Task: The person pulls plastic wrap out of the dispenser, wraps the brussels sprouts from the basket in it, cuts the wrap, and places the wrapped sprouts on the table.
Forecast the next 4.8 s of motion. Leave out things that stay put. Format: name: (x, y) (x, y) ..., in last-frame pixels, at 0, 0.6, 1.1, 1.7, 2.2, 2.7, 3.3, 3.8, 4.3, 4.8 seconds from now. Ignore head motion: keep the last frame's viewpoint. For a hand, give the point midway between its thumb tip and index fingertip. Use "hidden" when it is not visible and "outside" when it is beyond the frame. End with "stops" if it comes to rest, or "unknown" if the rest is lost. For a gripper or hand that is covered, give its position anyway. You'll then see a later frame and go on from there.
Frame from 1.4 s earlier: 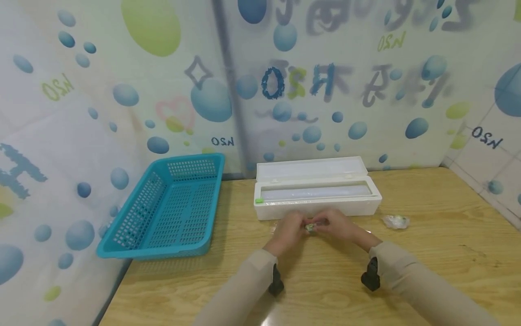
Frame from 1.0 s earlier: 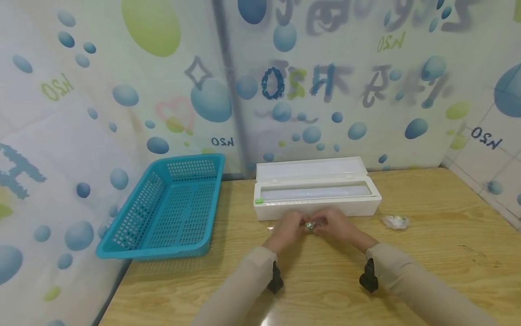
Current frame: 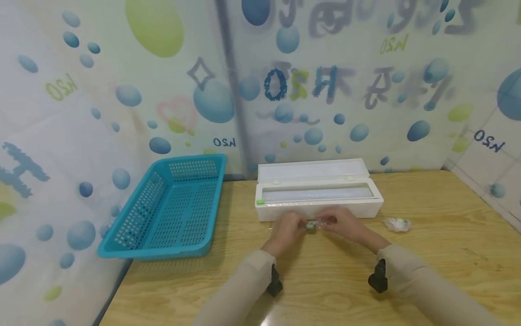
green slide cutter: (260, 202) (260, 202) (260, 202) (260, 202) (262, 202) (265, 202) (297, 201) (322, 200) (340, 199) (348, 199)
left hand: (301, 228) (271, 208) (262, 201) stops
right hand: (313, 223) (307, 199) (269, 198) (257, 203) (263, 203) (264, 203) (295, 201) (320, 200) (338, 200) (347, 199)

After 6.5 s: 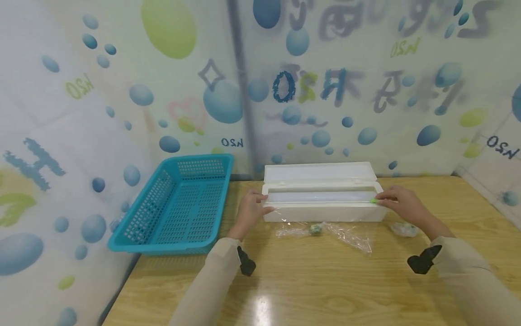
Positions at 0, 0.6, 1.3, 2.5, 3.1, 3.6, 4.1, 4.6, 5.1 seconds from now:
left hand: (266, 202) (267, 202) (266, 202) (272, 214) (271, 224) (269, 232) stops
right hand: (373, 201) (377, 201) (381, 201) (369, 208) (372, 213) (371, 227) (367, 239) (366, 245) (370, 246)

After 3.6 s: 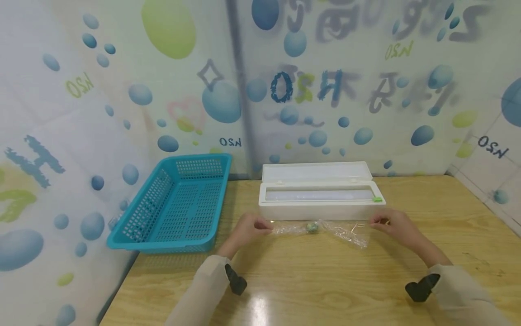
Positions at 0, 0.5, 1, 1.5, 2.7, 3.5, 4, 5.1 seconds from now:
brussels sprout in clear plastic wrap: (313, 227) (313, 227) (314, 230) (313, 231) (313, 230) (320, 247) (318, 253) (317, 251)
left hand: (267, 230) (269, 232) (268, 232) (267, 233) (301, 231) (312, 243) (311, 247) (311, 248)
right hand: (366, 224) (363, 236) (362, 242) (366, 243) (311, 227) (318, 246) (323, 262) (314, 272)

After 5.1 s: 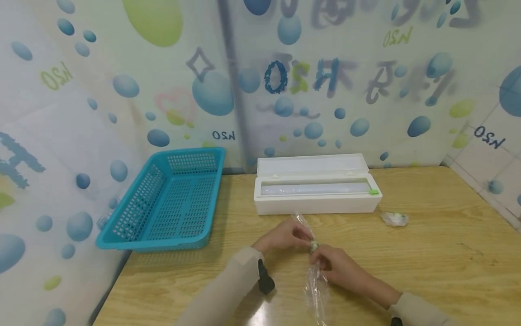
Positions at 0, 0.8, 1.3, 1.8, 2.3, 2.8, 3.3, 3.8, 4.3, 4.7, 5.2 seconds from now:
right hand: (311, 268) (310, 246) (310, 240) (309, 236) (309, 232) (312, 238) (310, 239) (309, 247) (309, 244) (310, 242) (308, 237)

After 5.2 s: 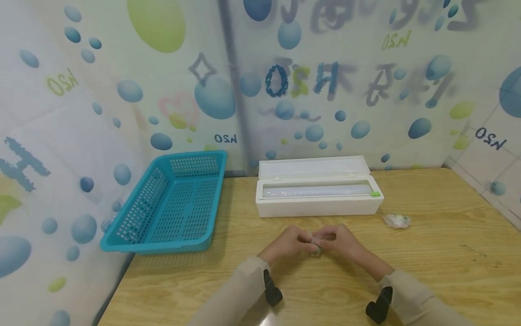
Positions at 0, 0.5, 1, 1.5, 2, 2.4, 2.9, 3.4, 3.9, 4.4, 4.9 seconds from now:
left hand: (313, 249) (311, 241) (309, 243) (311, 248) (310, 243) (310, 236) (309, 235) (311, 237) (310, 240) (311, 242) (318, 240)

